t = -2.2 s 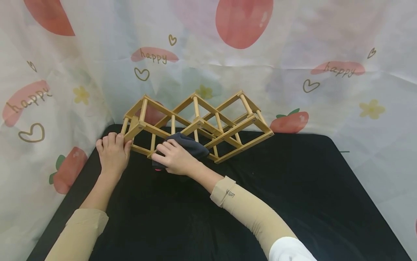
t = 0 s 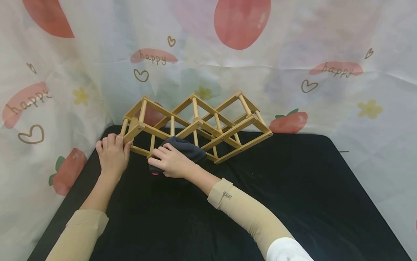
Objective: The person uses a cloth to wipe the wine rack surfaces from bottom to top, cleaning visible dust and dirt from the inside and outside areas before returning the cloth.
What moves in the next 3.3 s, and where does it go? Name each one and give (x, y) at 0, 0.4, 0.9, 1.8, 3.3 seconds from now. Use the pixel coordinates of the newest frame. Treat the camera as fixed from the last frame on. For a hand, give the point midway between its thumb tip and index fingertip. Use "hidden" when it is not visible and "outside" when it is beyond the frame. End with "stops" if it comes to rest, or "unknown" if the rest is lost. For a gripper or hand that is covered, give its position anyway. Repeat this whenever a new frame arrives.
dark gray cloth: (180, 153) (191, 144) (198, 142) (293, 170) (308, 199)
left hand: (134, 140) (135, 141) (134, 140) (135, 140) (135, 132)
right hand: (162, 164) (172, 153) (183, 151) (278, 171) (285, 191)

